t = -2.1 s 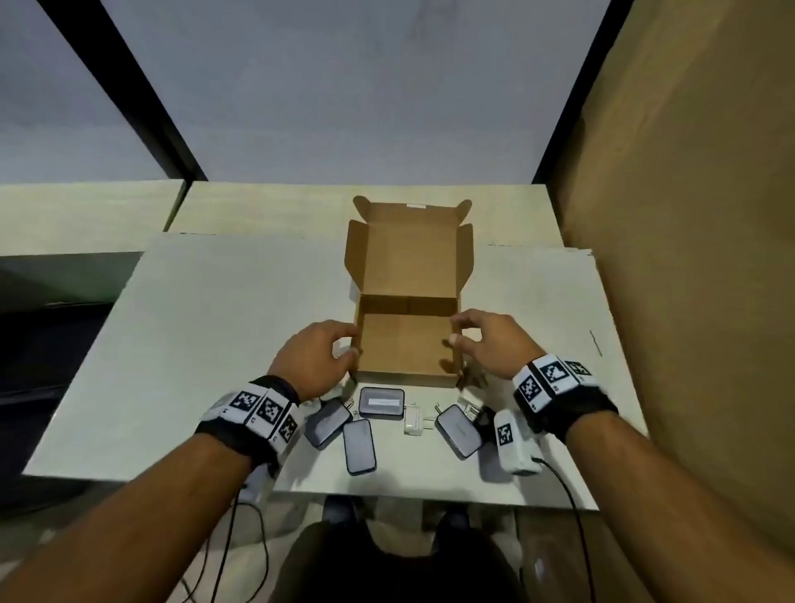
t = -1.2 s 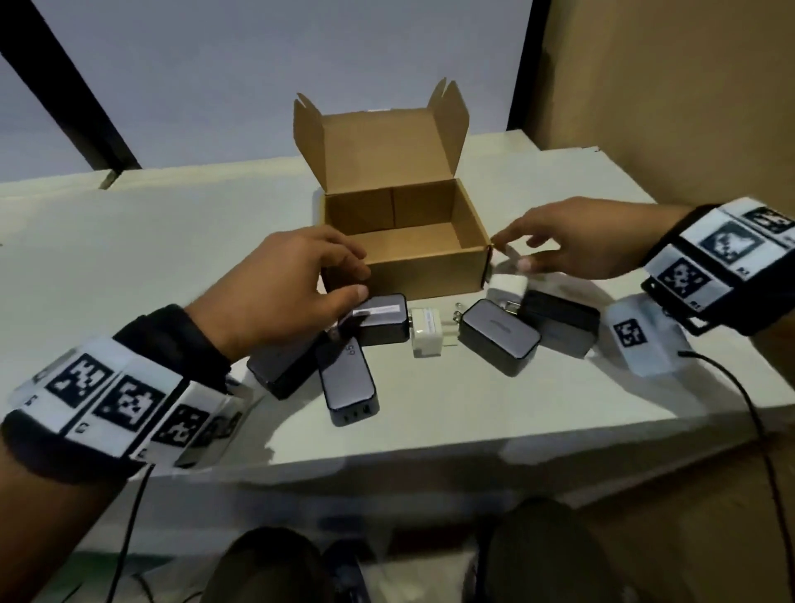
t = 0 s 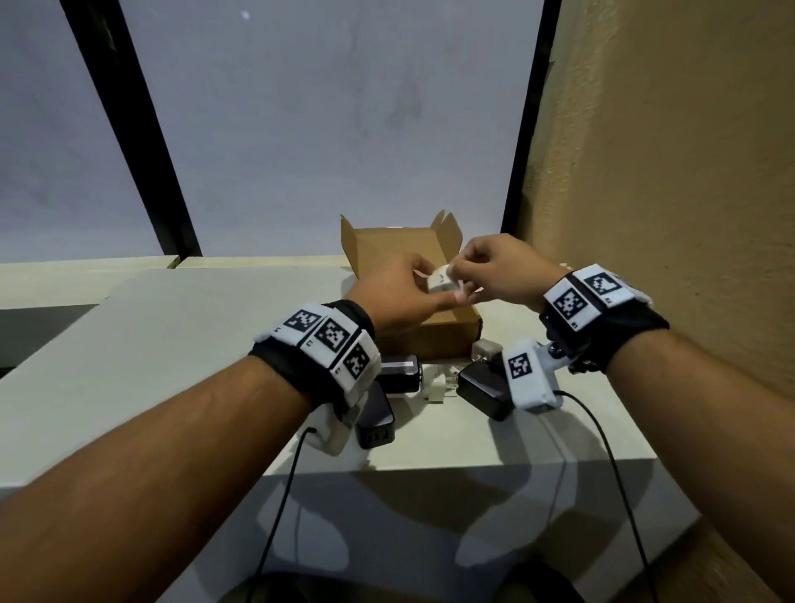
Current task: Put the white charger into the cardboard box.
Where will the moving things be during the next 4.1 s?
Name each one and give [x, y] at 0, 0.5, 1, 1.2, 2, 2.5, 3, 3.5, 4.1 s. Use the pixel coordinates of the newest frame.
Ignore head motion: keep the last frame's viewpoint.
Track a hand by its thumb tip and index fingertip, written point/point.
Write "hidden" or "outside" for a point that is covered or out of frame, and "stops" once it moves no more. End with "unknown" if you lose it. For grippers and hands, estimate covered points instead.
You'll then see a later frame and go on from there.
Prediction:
small white charger: [441, 281] [408, 268] [388, 259] [387, 269] [382, 300] [378, 318] [377, 314] [369, 316] [369, 316]
left hand: [466, 295]/[435, 271] [405, 254]/[407, 255] [397, 273]/[393, 242] [401, 276]/[391, 253] [393, 321]/[360, 304] [384, 317]/[369, 310] [379, 313]/[365, 304] [357, 302]/[352, 297] [349, 337]/[338, 317]
right hand: [450, 272]/[453, 274] [440, 270]/[434, 272] [454, 308]/[463, 299] [455, 313]/[463, 306] [454, 324]/[457, 290] [448, 316]/[455, 290] [445, 324]/[459, 291] [446, 323]/[458, 296] [446, 323]/[462, 301]

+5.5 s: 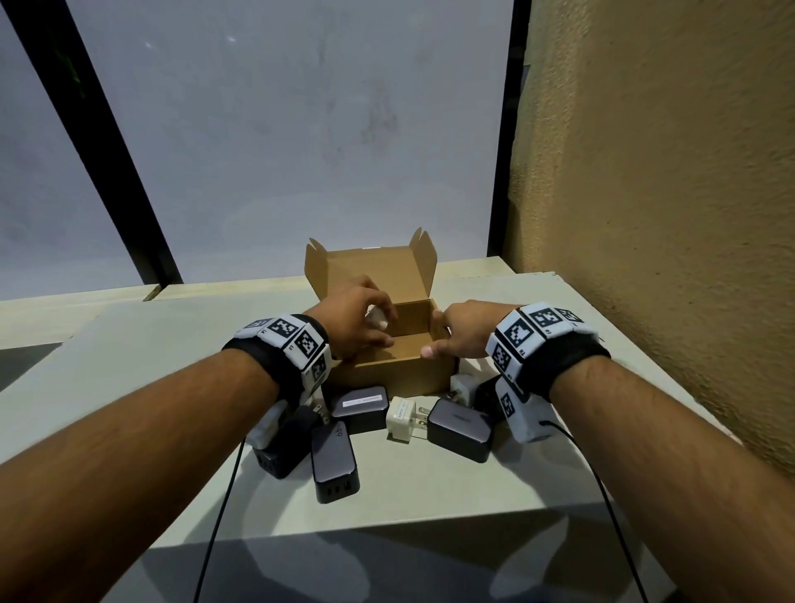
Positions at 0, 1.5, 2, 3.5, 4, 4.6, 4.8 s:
small white charger: [376, 317] [379, 335] [375, 345] [365, 345] stops
small white charger: hidden hidden hidden [252, 386] [274, 322] [379, 324] [393, 321]
left hand: [391, 338]/[393, 324] [388, 343]/[388, 333] [379, 344]/[388, 330] [243, 402]/[270, 375] [287, 338]/[295, 311] [378, 333]/[385, 310] [392, 330]/[396, 307]

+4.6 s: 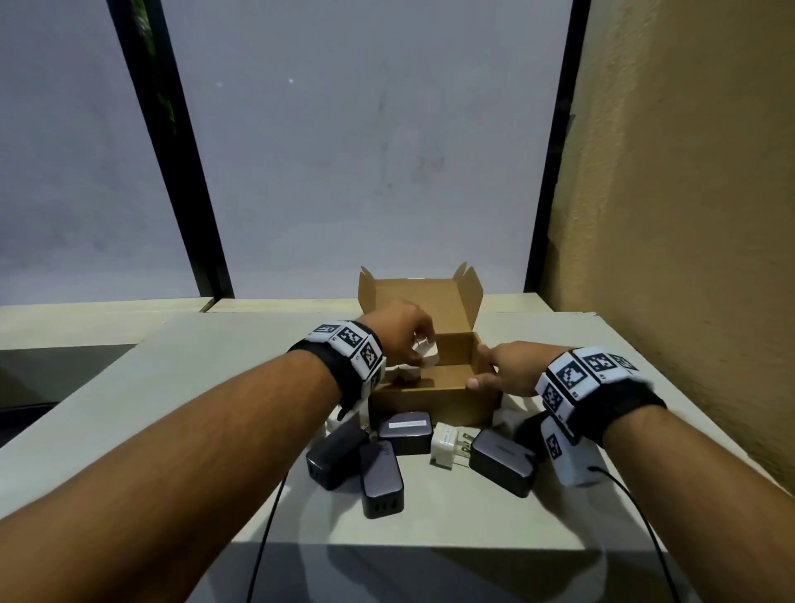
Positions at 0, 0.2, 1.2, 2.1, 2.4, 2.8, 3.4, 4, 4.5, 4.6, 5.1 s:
small white charger: [426, 351] [438, 349] [437, 367] stops
small white charger: [310, 429] [310, 429] [310, 429] [310, 429] [310, 429] [310, 429] [311, 407] [404, 342] [454, 347] [458, 347] [466, 354]
left hand: [426, 359]/[432, 338] [438, 357]/[442, 335] [440, 371]/[437, 353] [429, 366]/[439, 358] [404, 343]/[428, 357] [320, 401]/[343, 384] [320, 418]/[323, 388] [412, 353]/[418, 318] [456, 361]/[462, 334] [460, 360]/[465, 336] [465, 364]/[471, 344]

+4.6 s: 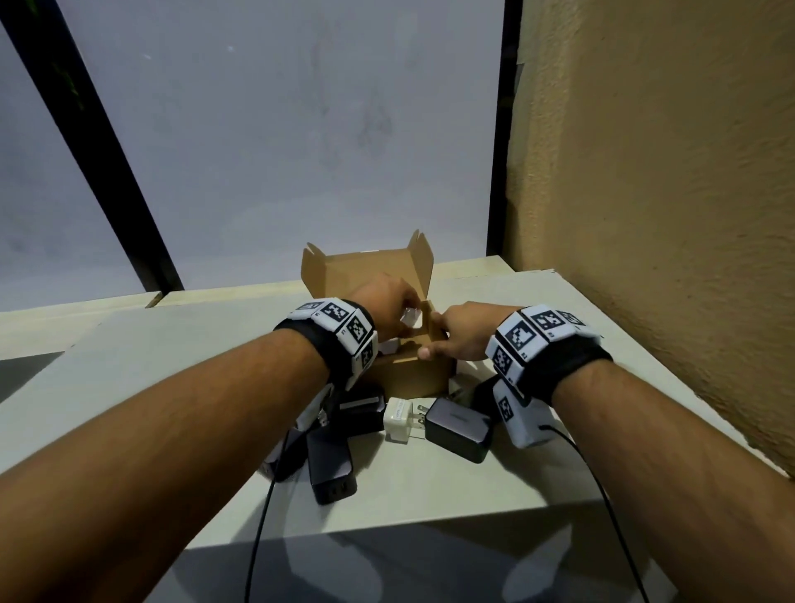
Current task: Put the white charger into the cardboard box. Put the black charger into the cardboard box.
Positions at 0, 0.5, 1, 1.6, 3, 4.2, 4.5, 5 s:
small white charger: [410, 318] [419, 325] [419, 332] [416, 332] stops
black and gray charger: [288, 458] [288, 458] [288, 458] [288, 458] [288, 458] [286, 345] [331, 327] [342, 350]
left hand: [413, 331]/[418, 306] [419, 335]/[425, 313] [417, 325]/[417, 315] [413, 333]/[414, 322] [295, 400]/[306, 380] [296, 380]/[304, 316] [344, 351]/[338, 307] [347, 374]/[334, 343]
right hand: [416, 353]/[434, 339] [415, 351]/[434, 335] [419, 349]/[431, 327] [416, 352]/[433, 332] [419, 351]/[440, 332] [408, 342]/[431, 303] [412, 344]/[433, 300] [411, 347]/[435, 307]

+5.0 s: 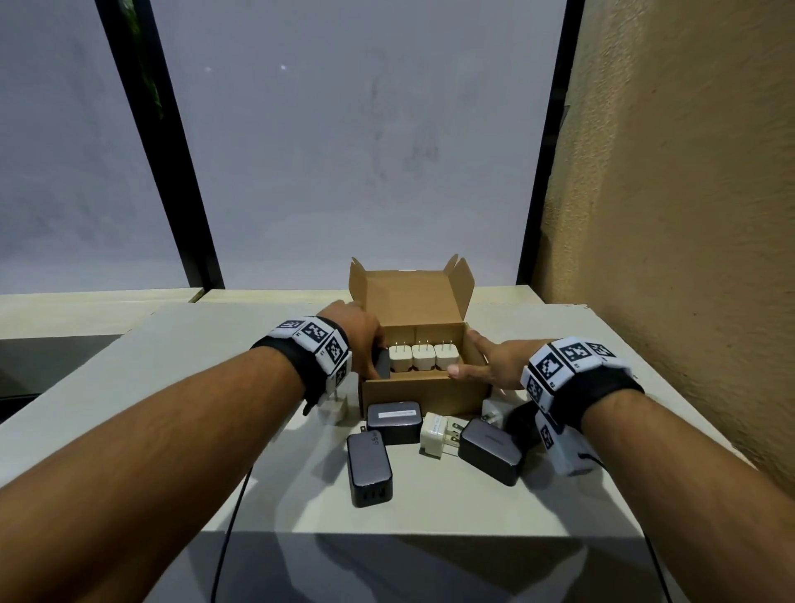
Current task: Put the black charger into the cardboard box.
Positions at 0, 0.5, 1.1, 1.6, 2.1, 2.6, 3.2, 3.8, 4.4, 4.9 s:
black and gray charger: [369, 468] [369, 468] [369, 468] [369, 468] [378, 460] [365, 441] [388, 353] [410, 352] [402, 367] [400, 370]
left hand: [385, 385]/[373, 354] [376, 377]/[374, 354] [373, 377]/[371, 364] [372, 379]/[371, 368] [411, 502]/[388, 415] [383, 469]/[397, 405] [411, 384]/[399, 320] [418, 375]/[420, 342] [395, 371]/[419, 368] [405, 372]/[422, 371]

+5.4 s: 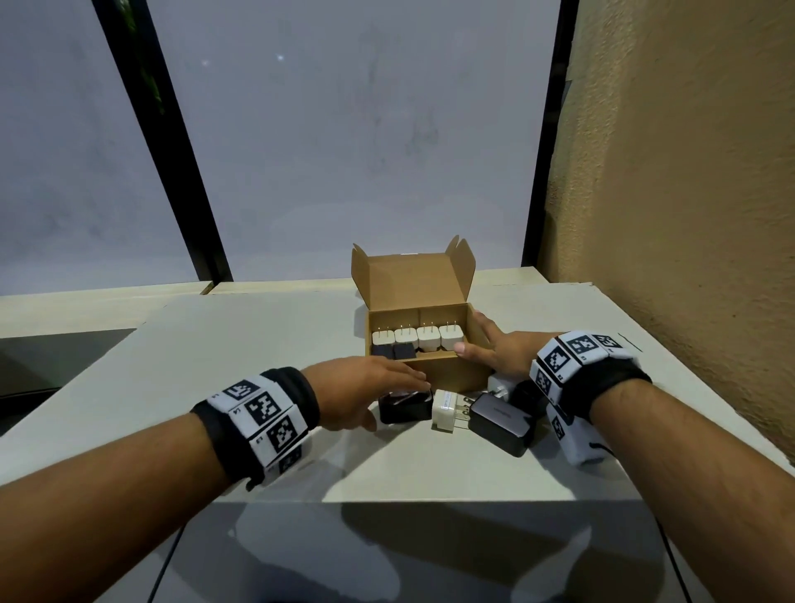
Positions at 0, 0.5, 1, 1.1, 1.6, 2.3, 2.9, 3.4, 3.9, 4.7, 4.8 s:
black and gray charger with white label: [405, 407] [389, 420] [404, 390] [408, 370] [429, 320] [424, 341] [426, 347] [425, 347] [424, 348] [424, 348] hidden
black and gray charger: [501, 424] [501, 424] [501, 424] [501, 424] [501, 424] [501, 424] [501, 424] [501, 424] [515, 436] [469, 411] [460, 389]
left hand: [379, 423]/[430, 383] [379, 444]/[417, 394] [398, 425]/[418, 361] [404, 407]/[416, 341] [438, 351]/[424, 301] [430, 361]/[423, 336] [429, 356]/[418, 344] [489, 372]/[482, 358] [524, 445]/[501, 406] [484, 411]/[488, 378] [470, 378]/[479, 353]

